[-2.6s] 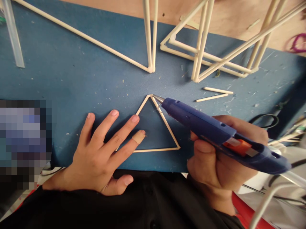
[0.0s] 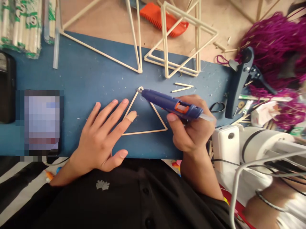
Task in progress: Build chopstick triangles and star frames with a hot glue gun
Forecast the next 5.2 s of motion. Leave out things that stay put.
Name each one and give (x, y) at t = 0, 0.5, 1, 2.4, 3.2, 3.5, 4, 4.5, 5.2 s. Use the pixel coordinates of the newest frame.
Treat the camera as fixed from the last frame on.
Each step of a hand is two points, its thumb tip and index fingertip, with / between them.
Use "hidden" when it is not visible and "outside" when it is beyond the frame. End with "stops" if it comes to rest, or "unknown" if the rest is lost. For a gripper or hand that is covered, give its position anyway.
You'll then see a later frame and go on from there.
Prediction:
blue hot glue gun: (173, 106) (170, 107) (237, 89) (228, 91) stops
left hand: (129, 151)/(135, 113) (119, 151)/(127, 112) (108, 142)/(119, 130) (113, 136)/(115, 129) (113, 133)/(117, 128) (115, 135)/(118, 126) (120, 132)/(123, 113) (119, 133)/(125, 115) (120, 132)/(126, 115)
right hand: (167, 115)/(171, 104) (165, 117)/(170, 106) (212, 101)/(226, 102) (156, 133)/(157, 119) (156, 131)/(157, 119) (152, 133)/(158, 116) (144, 119)/(146, 96) (281, 166)/(298, 139) (164, 135)/(167, 126)

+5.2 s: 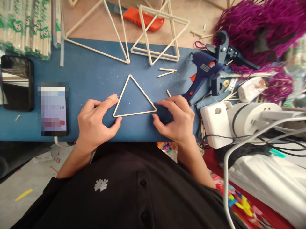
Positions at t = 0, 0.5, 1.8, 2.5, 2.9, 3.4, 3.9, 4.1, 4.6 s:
blue hot glue gun: (204, 68) (204, 68) (204, 68) (230, 73) (183, 103) (145, 126) (143, 125) (142, 125) (140, 124)
left hand: (116, 114)/(119, 96) (117, 114)/(119, 97) (111, 116)/(112, 109) (119, 135)/(117, 123) (123, 143)/(116, 124) stops
right hand: (155, 113)/(155, 105) (155, 110)/(153, 107) (184, 104)/(203, 100) (202, 90)/(207, 84) unknown

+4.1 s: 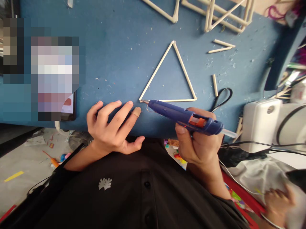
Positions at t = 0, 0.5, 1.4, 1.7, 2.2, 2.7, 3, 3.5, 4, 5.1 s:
blue hot glue gun: (185, 116) (184, 115) (182, 114) (187, 116) (184, 118) (181, 113) (182, 120) (179, 117) (190, 117) (196, 114)
left hand: (144, 138)/(142, 110) (144, 137)/(141, 111) (144, 137)/(141, 111) (144, 138)/(142, 110) (144, 138)/(140, 110) (144, 138)/(140, 110) (143, 138)/(140, 110) (143, 138)/(139, 110) (139, 140)/(139, 111) (134, 137)/(136, 106)
right hand: (175, 127)/(174, 122) (173, 125)/(173, 118) (171, 125)/(172, 115) (174, 127)/(176, 117) (172, 128)/(173, 118) (171, 125)/(172, 115) (172, 129)/(171, 120) (170, 126)/(170, 116) (176, 127)/(175, 121) (180, 126)/(181, 116)

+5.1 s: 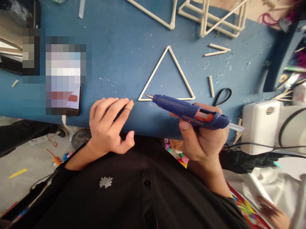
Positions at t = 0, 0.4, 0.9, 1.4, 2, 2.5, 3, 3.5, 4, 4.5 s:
blue hot glue gun: (190, 111) (188, 112) (178, 116) (260, 78) (236, 61) (242, 61) stops
left hand: (134, 132)/(136, 104) (126, 129)/(132, 108) (120, 125)/(128, 112) (118, 120)/(125, 111) (127, 104)/(135, 94) (131, 104)/(142, 78) (131, 104)/(143, 80) (130, 106)/(142, 79) (127, 110)/(132, 95) (128, 112)/(136, 97)
right hand: (177, 123)/(177, 113) (176, 124)/(180, 113) (173, 124)/(170, 114) (230, 94)/(238, 89) (211, 82)/(237, 74) (153, 104)/(146, 103) (151, 98)/(145, 103) (150, 98)/(144, 103) (151, 103)/(142, 103) (150, 102)/(141, 102)

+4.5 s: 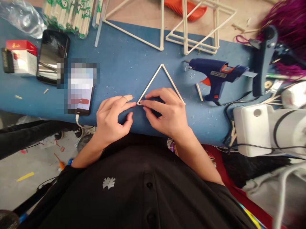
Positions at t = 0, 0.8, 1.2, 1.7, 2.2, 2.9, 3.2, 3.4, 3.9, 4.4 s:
left hand: (129, 113)/(134, 100) (129, 112)/(133, 99) (128, 113)/(134, 98) (128, 113)/(134, 97) (129, 113)/(135, 95) (124, 115)/(124, 98) unknown
right hand: (146, 105)/(139, 104) (146, 105)/(136, 104) (145, 105)/(137, 104) (146, 104)/(139, 107) (147, 106)/(139, 108) (149, 104)/(158, 105) unknown

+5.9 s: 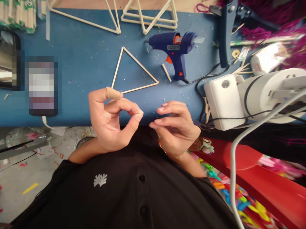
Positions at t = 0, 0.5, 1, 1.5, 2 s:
left hand: (143, 112)/(135, 113) (142, 128)/(146, 122) (137, 126)/(140, 118) (132, 121)/(136, 123) (115, 113)/(115, 111)
right hand: (151, 122)/(152, 125) (150, 126)/(146, 127) (172, 141)/(177, 148) (179, 132)/(176, 135) (209, 121)/(218, 111)

